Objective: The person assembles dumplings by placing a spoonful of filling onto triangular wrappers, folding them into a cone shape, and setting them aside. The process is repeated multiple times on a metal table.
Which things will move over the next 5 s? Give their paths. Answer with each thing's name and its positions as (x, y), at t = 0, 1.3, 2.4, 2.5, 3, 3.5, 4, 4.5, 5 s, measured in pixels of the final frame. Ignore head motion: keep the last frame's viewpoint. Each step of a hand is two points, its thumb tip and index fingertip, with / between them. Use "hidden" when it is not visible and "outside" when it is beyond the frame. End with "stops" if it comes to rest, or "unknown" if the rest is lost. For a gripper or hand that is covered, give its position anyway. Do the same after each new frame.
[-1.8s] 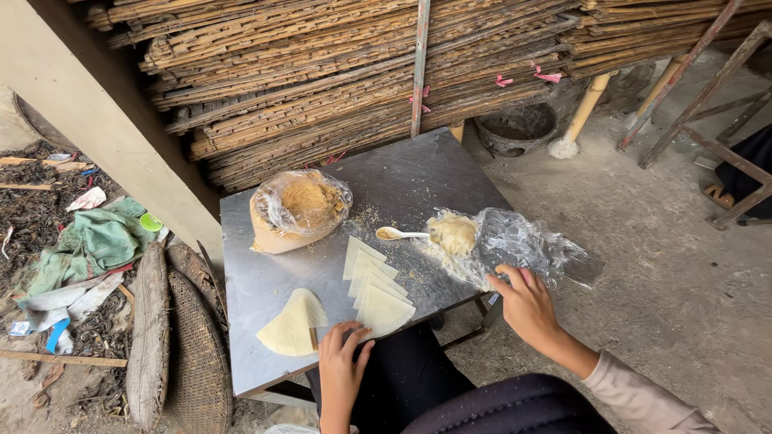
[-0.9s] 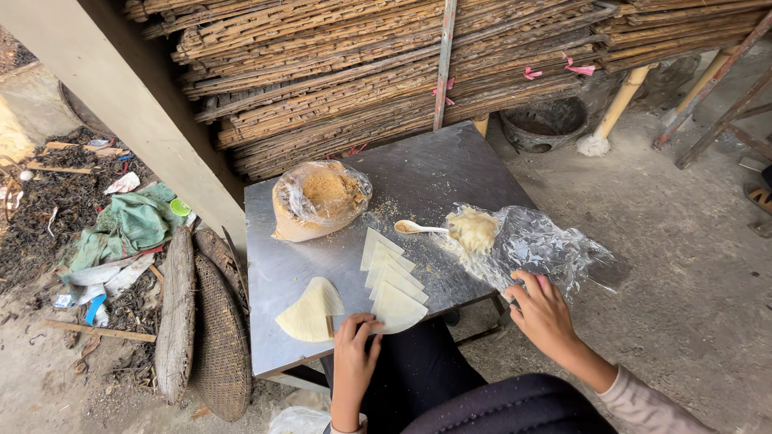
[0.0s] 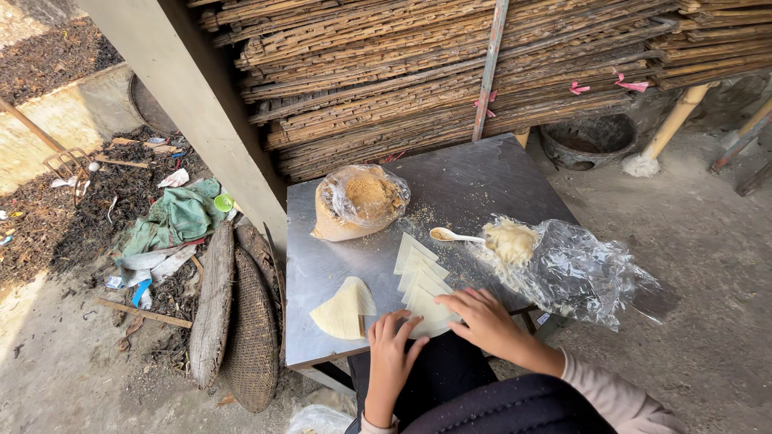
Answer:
triangular wrapper: (411, 248) (411, 248) (420, 239) (435, 238) (425, 237) (424, 260) (435, 265) (433, 255) (434, 256)
left hand: (424, 339)/(417, 320) (435, 313)/(407, 288) (439, 317)/(408, 291) (435, 315)/(405, 290) (426, 257)/(409, 234) (429, 277)/(423, 257) (424, 270)/(423, 267) (435, 267)/(425, 251) (429, 258)/(427, 252)
right hand: (451, 322)/(440, 298) (459, 277)/(427, 265) (446, 243)/(430, 221) (457, 242)/(444, 224) (464, 247)/(428, 229) (503, 256)/(485, 240) (537, 270)/(515, 248) (528, 274)/(512, 260) (533, 272)/(518, 258)

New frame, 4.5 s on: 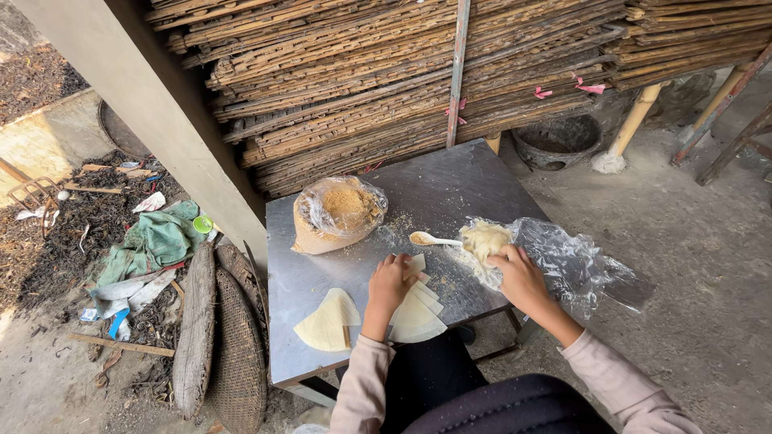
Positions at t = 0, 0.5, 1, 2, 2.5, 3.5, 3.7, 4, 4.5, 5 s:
triangular wrapper: (415, 264) (417, 265) (373, 257) (355, 279) stops
left hand: (419, 275)/(408, 260) (412, 267)/(411, 261) (362, 255)/(356, 242) (395, 305)/(390, 297) (398, 308)/(391, 298) (398, 307)/(389, 301) (399, 309)/(384, 296) (397, 306)/(364, 289) stops
right hand: (508, 276)/(492, 264) (512, 274)/(497, 261) (465, 278)/(438, 269) (433, 282)/(401, 273) (431, 259)/(405, 241) (431, 268)/(399, 254) (426, 254)/(397, 239) (423, 279)/(390, 267) (397, 271)/(365, 263) (382, 273)/(360, 258)

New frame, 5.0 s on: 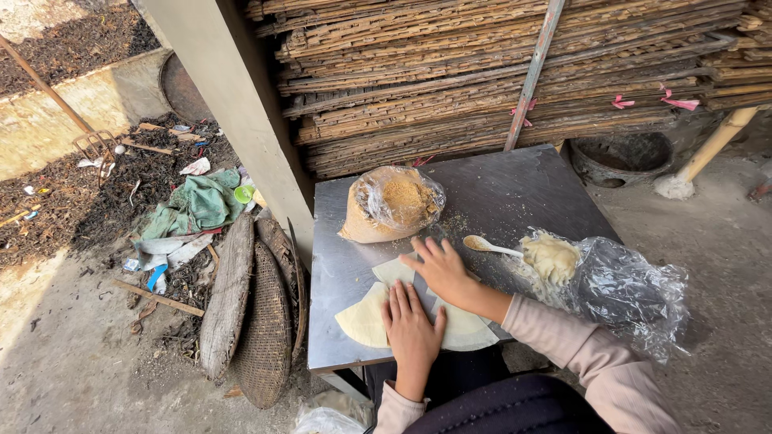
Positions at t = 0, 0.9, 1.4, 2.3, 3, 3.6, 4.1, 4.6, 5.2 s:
white plastic spoon: (486, 246) (483, 228) (482, 257) (479, 315) (474, 323) (506, 283) (504, 305) (503, 305) (507, 295)
left hand: (441, 306)/(405, 283) (444, 308)/(428, 290) (453, 352)/(450, 338) (455, 340)/(451, 335) (455, 340)/(451, 335) (463, 352)/(465, 335) stops
right hand: (426, 268)/(405, 250) (498, 229)/(495, 231) (418, 195)/(415, 190) (491, 307)/(492, 306) (494, 320)/(490, 312) (523, 291)/(531, 272) (512, 332)/(509, 329) (510, 342)/(506, 323) (513, 335)/(511, 322)

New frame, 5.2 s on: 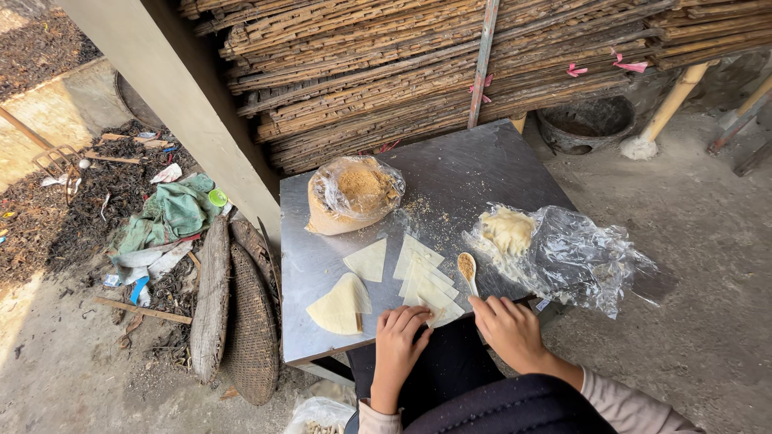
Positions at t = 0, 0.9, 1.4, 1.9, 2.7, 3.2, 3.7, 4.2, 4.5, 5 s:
triangular wrapper: (439, 310) (427, 311) (427, 308) (424, 300) (421, 294) (418, 294) (414, 305) (410, 307) (397, 307) (309, 430)
left hand: (431, 331)/(429, 316) (425, 311)/(423, 306) (425, 309)/(423, 304) (422, 302)/(420, 297) (418, 296)/(417, 290) (417, 300)/(414, 292) (417, 311)/(414, 304) (415, 312)/(413, 306) (410, 312)/(397, 291) (315, 415)/(311, 410)
right hand: (480, 311)/(477, 299) (434, 313)/(432, 301) (432, 310)/(430, 301) (430, 301)/(429, 297) (433, 297)/(424, 286) (431, 293)/(424, 284) (420, 292)/(424, 264) (430, 274)/(432, 262) (422, 289)/(422, 278) (448, 290)/(452, 279)

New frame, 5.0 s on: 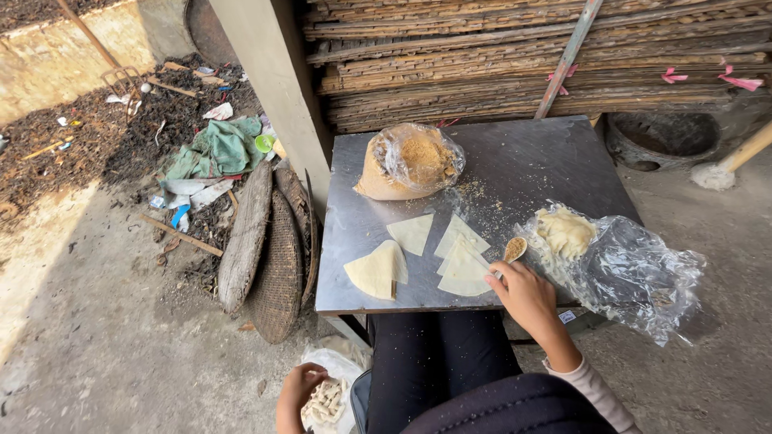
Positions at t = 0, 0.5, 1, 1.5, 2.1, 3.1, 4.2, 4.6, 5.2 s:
white plastic spoon: (510, 256) (507, 255) (486, 277) (481, 278) (523, 262) stops
triangular wrapper: (464, 277) (464, 277) (464, 277) (468, 282) (481, 284) (466, 275) (463, 268) (461, 267) (457, 261)
left hand: (331, 374)/(327, 368) (394, 350)/(393, 341) (453, 298)/(452, 292) (451, 291)/(448, 288) (470, 296)/(470, 276) (466, 276)/(462, 273) (461, 272)/(460, 266) (460, 268)/(458, 261) (457, 265)/(455, 256)
right hand: (490, 279)/(495, 270) (530, 268)/(518, 262) (517, 285)/(501, 274) (513, 288)/(497, 277) (535, 285)/(542, 272) (473, 271)/(472, 271) (476, 274)/(466, 263) (469, 268)/(466, 261) (465, 265)/(463, 251)

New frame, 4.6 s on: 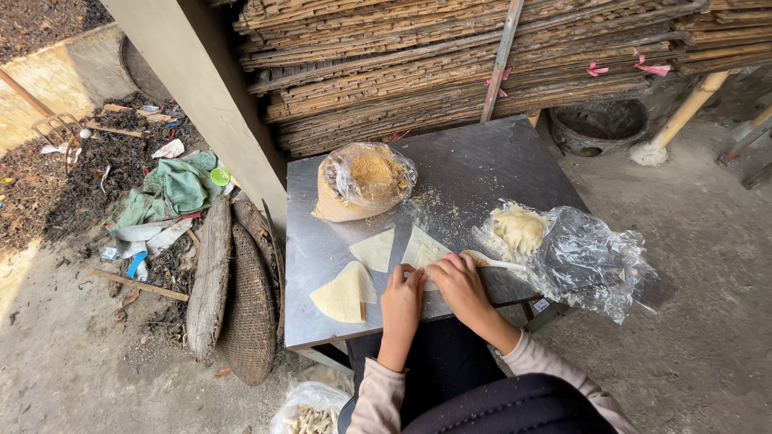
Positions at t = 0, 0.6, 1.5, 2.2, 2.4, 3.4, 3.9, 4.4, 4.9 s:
white plastic spoon: (486, 262) (486, 262) (486, 262) (486, 262) (477, 262) (449, 267) (435, 279) (469, 258) (466, 254)
triangular wrapper: (425, 274) (420, 269) (409, 287) (393, 325) (316, 403) hidden hidden hidden hidden
left hand: (423, 275)/(420, 269) (419, 273)/(417, 264) (413, 288)/(411, 286) (384, 331)/(384, 322) (328, 396)/(326, 390) (427, 286)/(423, 281) (425, 298)/(422, 293) (418, 302)/(427, 286) (406, 298)/(403, 285)
right hand: (431, 274)/(428, 267) (427, 271)/(424, 258) (428, 238)/(420, 218) (426, 294)/(424, 278) (481, 266)/(485, 258) (469, 264)/(464, 258) (465, 288)/(452, 275) (461, 288)/(468, 270) (483, 260)/(484, 254)

